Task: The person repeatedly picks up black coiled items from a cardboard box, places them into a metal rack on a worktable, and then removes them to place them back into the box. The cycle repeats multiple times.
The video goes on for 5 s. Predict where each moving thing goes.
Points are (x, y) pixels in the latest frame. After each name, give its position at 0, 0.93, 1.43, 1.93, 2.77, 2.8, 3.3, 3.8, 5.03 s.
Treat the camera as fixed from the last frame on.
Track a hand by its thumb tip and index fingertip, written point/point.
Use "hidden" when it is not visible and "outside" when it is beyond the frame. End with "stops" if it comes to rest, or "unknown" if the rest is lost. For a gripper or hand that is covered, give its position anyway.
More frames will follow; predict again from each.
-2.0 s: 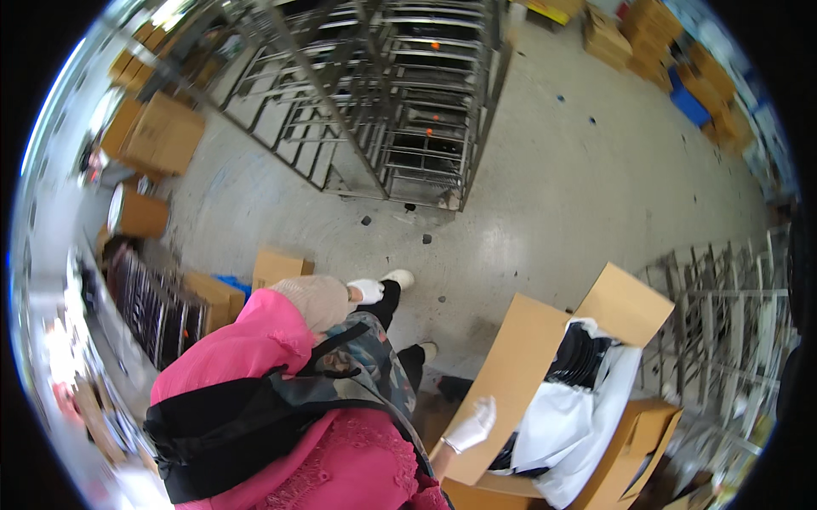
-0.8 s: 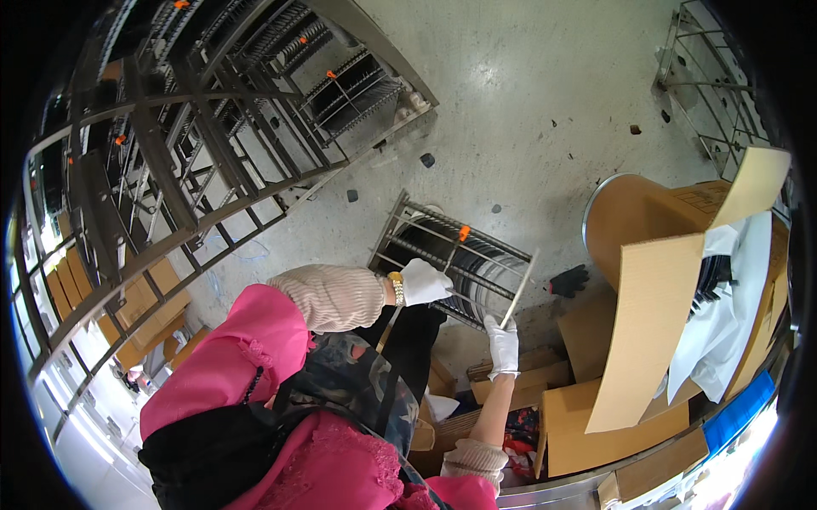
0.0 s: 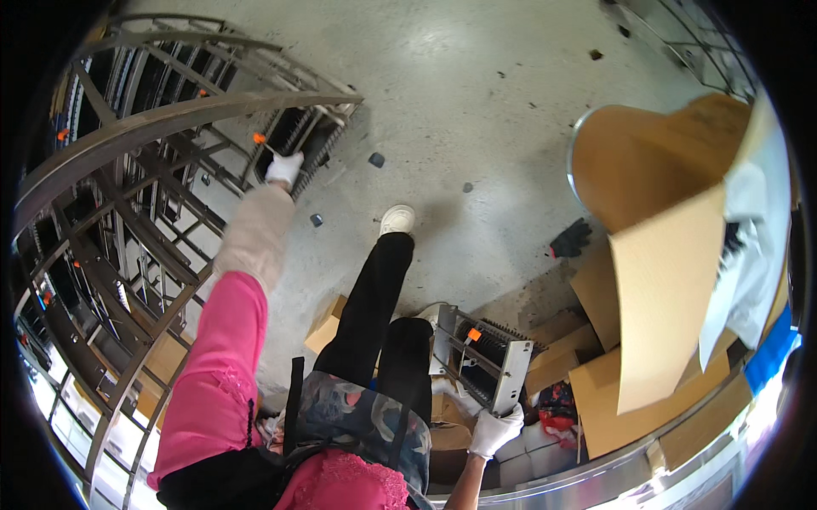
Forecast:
metal slotted rack with black parts: (481, 357) outside (536, 506) outside stops
metal slotted rack: (296, 147) outside outside outside outside outside outside outside outside
bunch of black curved parts: (299, 149) (521, 487) outside outside (548, 502) (547, 498) (551, 469) (552, 506) (552, 500)
small orange clip: (259, 138) outside outside outside outside outside outside hidden hidden
left hand: (300, 154)/(279, 155) (515, 456)/(524, 451) (582, 486)/(589, 485) outside (550, 492)/(557, 483) (552, 487)/(558, 479) (596, 500)/(607, 491) (554, 484)/(556, 486) (553, 481)/(558, 482)
right hand: (489, 411)/(508, 406) outside outside outside (508, 486)/(509, 479) (507, 484)/(508, 477) (510, 483)/(512, 469) (472, 485)/(471, 480) outside

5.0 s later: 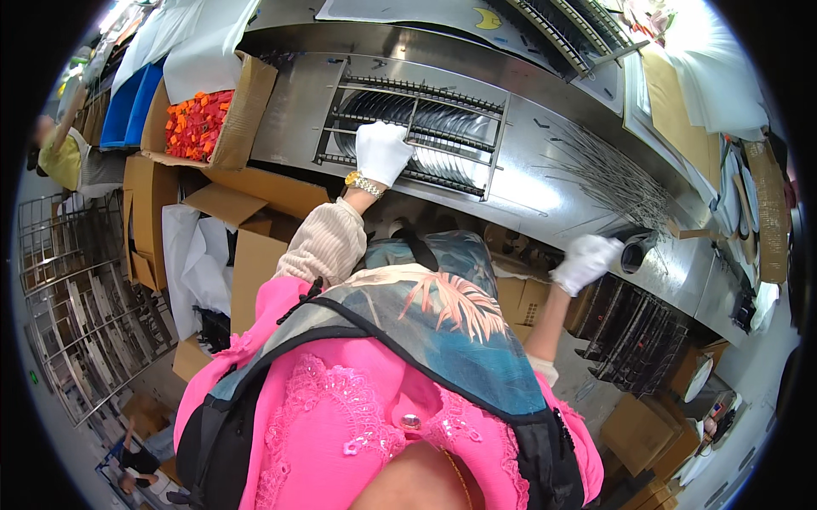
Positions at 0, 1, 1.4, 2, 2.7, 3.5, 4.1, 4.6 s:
metal slotted rack: (412, 134) (414, 126) (415, 122) (419, 128) (430, 116) (450, 120) (303, 141) (292, 260)
bunch of black curved parts: (416, 133) (418, 130) (425, 127) (425, 130) (438, 120) (431, 115) (437, 133) (398, 139)
left hand: (414, 142)/(402, 142) (412, 127)/(406, 127) (413, 115)/(408, 118) (418, 135)/(411, 138) (431, 119)/(424, 122) (442, 145)/(427, 151) (291, 169)/(278, 181) (287, 277)/(284, 283)
right hand: (604, 230)/(578, 237) (499, 175)/(488, 170) (526, 156)/(516, 157) (519, 124)/(510, 127) (536, 157)/(526, 156) (475, 93)/(505, 80) (493, 134)/(503, 145) (386, 118)/(363, 117)

